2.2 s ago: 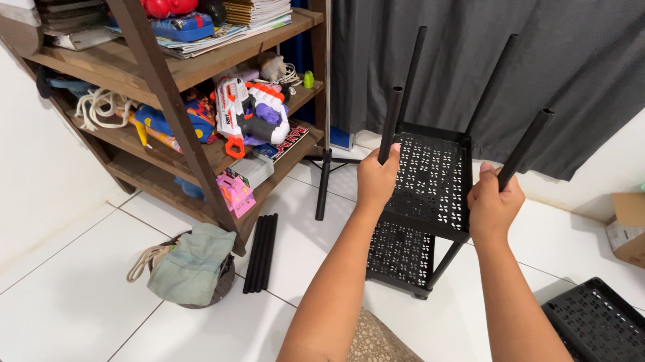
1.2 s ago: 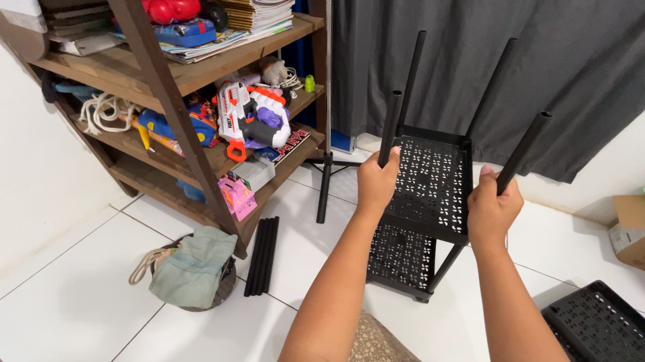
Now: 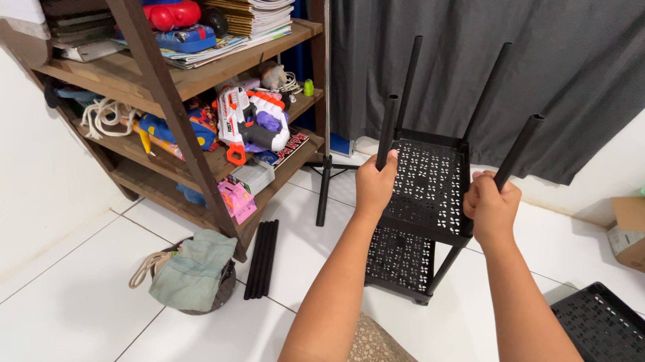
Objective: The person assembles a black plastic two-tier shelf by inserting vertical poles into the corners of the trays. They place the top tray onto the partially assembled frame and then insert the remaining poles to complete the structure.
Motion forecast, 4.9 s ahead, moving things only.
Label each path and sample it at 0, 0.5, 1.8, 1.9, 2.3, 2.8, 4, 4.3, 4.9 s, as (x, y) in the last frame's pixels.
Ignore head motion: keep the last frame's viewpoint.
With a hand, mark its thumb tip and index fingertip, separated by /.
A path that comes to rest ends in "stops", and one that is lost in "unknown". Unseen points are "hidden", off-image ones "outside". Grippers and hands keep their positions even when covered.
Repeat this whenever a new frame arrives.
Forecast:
black plastic two-tier shelf with poles: (423, 191) (435, 194) (473, 208) (475, 207) (474, 206) (461, 205) (446, 214) stops
left hand: (395, 152)/(394, 172) (397, 145)/(397, 163) (407, 131)/(405, 147) (407, 129)/(406, 143) (408, 146)/(403, 142) (451, 176)/(444, 165) (394, 147)/(391, 171) (392, 149)/(390, 170) (388, 146)/(387, 165)
right hand: (477, 176)/(482, 190) (479, 179)/(481, 197) (434, 192)/(439, 210) (440, 191)/(439, 209) (462, 193)/(438, 205) (450, 207)/(463, 194) (570, 193)/(566, 204) (566, 199)/(585, 226) (567, 192)/(561, 208)

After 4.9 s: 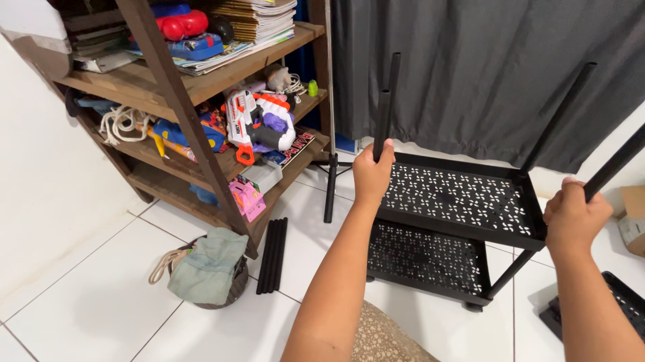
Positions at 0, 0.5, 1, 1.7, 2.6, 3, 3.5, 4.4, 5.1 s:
black plastic two-tier shelf with poles: (450, 204) (449, 204) (449, 203) (447, 205) (447, 203) (433, 198) (427, 200) stops
left hand: (391, 142)/(391, 160) (391, 139)/(390, 156) (390, 136)/(391, 149) (389, 136)/(390, 145) (390, 136)/(391, 152) (372, 133)/(374, 150) (365, 133)/(367, 148) stops
right hand: (569, 181)/(563, 197) (563, 181)/(565, 197) (566, 188)/(567, 198) (563, 191)/(560, 200) (564, 192)/(559, 197) (541, 179)/(538, 189) (527, 179)/(528, 195) (523, 179)/(530, 199) (522, 180)/(532, 202)

